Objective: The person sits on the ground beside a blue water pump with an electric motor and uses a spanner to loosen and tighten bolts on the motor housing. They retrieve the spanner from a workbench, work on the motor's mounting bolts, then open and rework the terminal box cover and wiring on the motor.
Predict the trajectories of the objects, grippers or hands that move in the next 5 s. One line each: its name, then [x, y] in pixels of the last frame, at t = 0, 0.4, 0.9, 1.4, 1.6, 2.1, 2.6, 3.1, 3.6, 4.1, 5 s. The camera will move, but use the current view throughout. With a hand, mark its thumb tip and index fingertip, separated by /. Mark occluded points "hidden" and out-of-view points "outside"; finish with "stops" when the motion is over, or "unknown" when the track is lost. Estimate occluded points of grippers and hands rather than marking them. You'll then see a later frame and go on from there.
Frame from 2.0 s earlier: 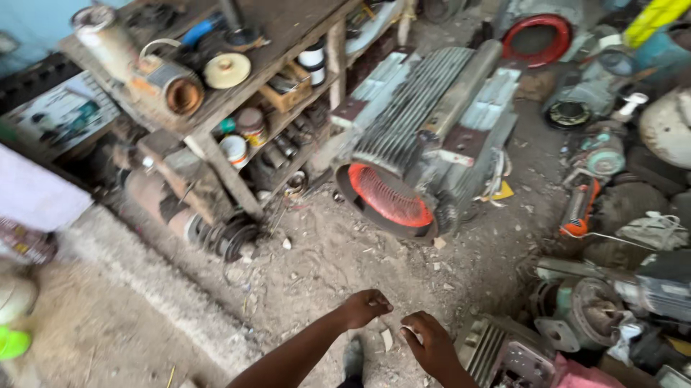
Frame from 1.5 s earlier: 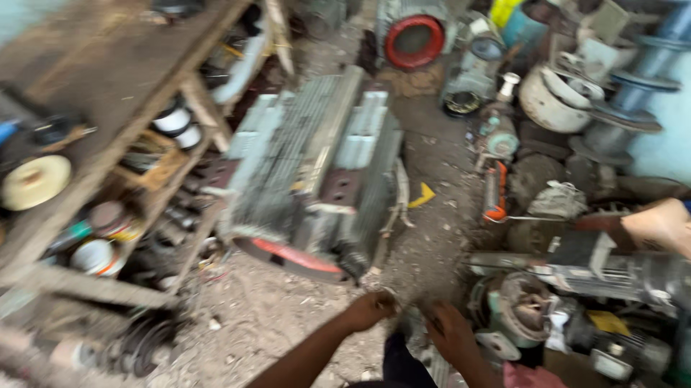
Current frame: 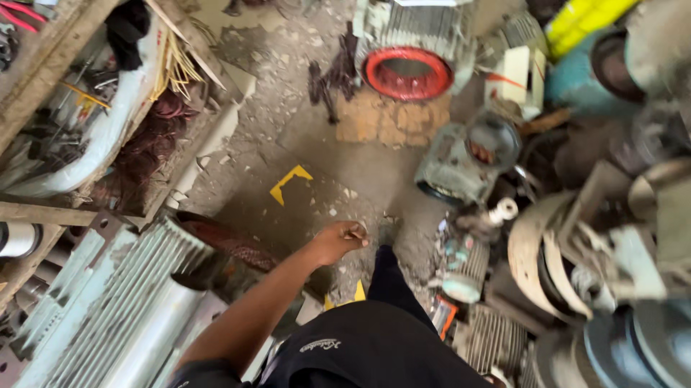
left hand: [364, 243]/[360, 240] [318, 145]/[314, 153] [243, 28]/[244, 41] outside outside outside outside outside outside outside outside
right hand: [466, 357]/[467, 360] [418, 145]/[423, 143] [310, 44]/[312, 42] outside outside outside outside outside outside outside [18, 137]/[21, 143]

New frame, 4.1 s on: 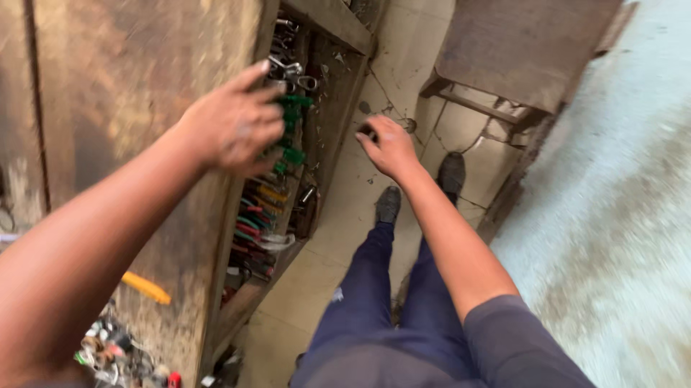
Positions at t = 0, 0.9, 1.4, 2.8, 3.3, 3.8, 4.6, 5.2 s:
steel ring spanner: hidden hidden hidden [300, 88] [364, 108] [364, 275] outside outside
left hand: [272, 155]/[256, 134] [263, 175]/[261, 157] [261, 179]/[261, 156] [255, 173]/[255, 150] [261, 160]/[263, 133] [341, 325]/[340, 284] outside outside
right hand: [359, 137]/[365, 127] [275, 74]/[269, 65] [273, 65]/[268, 57] [331, 89]/[325, 92] [385, 106]/[399, 102] [345, 258]/[365, 244] outside outside

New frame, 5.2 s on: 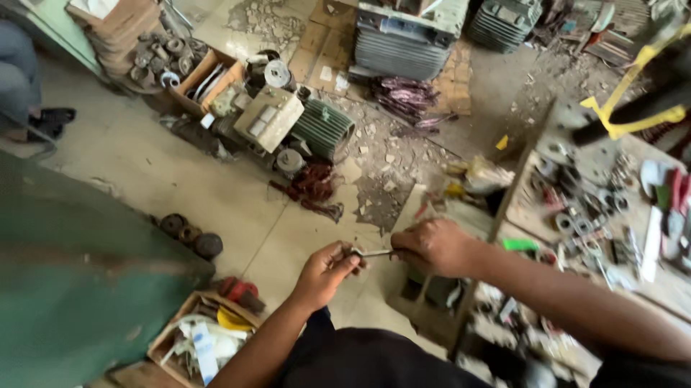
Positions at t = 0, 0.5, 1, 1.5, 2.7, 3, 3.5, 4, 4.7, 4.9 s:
steel ring spanner: [378, 253] [370, 141] [402, 51] [521, 24] outside outside outside outside outside outside
left hand: [355, 256]/[361, 255] [354, 134]/[354, 128] [384, 63]/[382, 66] [503, 16]/[499, 18] outside outside outside outside outside outside
right hand: [397, 258]/[403, 248] [381, 152]/[387, 149] [411, 42]/[415, 38] [539, 33]/[543, 33] outside outside outside outside outside outside

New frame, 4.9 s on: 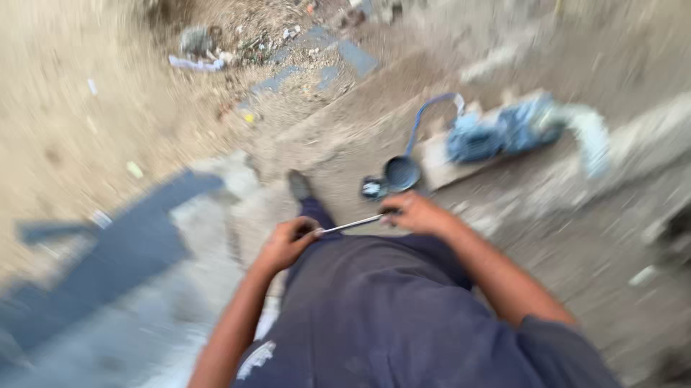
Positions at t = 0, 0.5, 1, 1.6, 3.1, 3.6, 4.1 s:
steel ring spanner: [352, 224] [338, 163] [380, 100] [438, 151] [418, 128] [426, 150] [438, 146]
left hand: [318, 234]/[316, 229] [313, 126]/[312, 125] [358, 69]/[357, 72] [441, 119]/[448, 116] [461, 22]/[458, 22] [438, 128]/[437, 138] [451, 141]/[449, 153]
right hand: [382, 221]/[381, 212] [353, 193]/[354, 185] [397, 127]/[401, 121] [436, 167]/[438, 167] [422, 127]/[420, 126] [427, 149]/[427, 152] [438, 143]/[443, 150]

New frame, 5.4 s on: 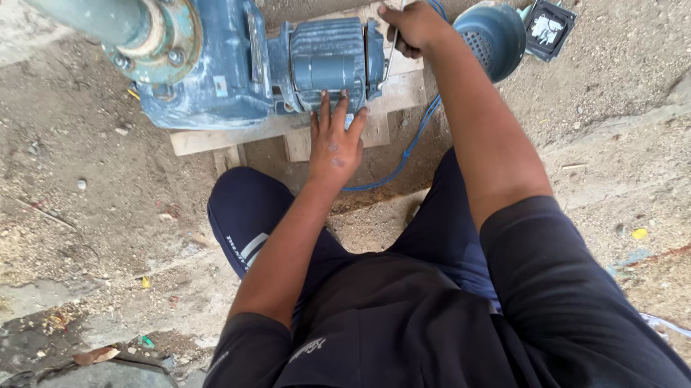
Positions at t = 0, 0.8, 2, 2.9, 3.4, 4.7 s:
steel ring spanner: [393, 43] [402, 74] hidden [397, 81] [401, 71] [398, 70]
left hand: [356, 137]/[364, 110] [356, 142]/[364, 116] [364, 139]/[370, 118] [368, 137]/[375, 116] [370, 137]/[377, 115] [368, 136]/[377, 109]
right hand: [378, 4]/[390, 32] [396, 76]/[394, 64] unknown

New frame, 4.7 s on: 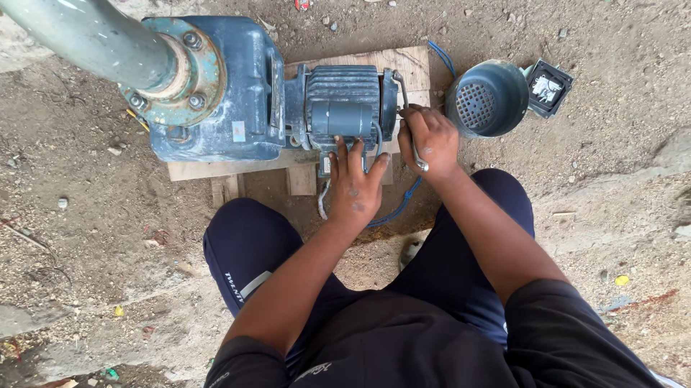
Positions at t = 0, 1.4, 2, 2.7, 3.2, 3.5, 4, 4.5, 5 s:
steel ring spanner: [409, 121] [460, 59] [407, 121] [414, 35] [413, 120] [409, 119] [402, 46] [421, 111] [407, 123]
right hand: [405, 125]/[405, 114] [460, 41]/[456, 53] [397, 132]/[405, 125] outside/[413, 23] [407, 127]/[410, 122] [401, 123]/[410, 124] [389, 8]/[397, 33] [420, 108]/[414, 95] [401, 124]/[401, 113]

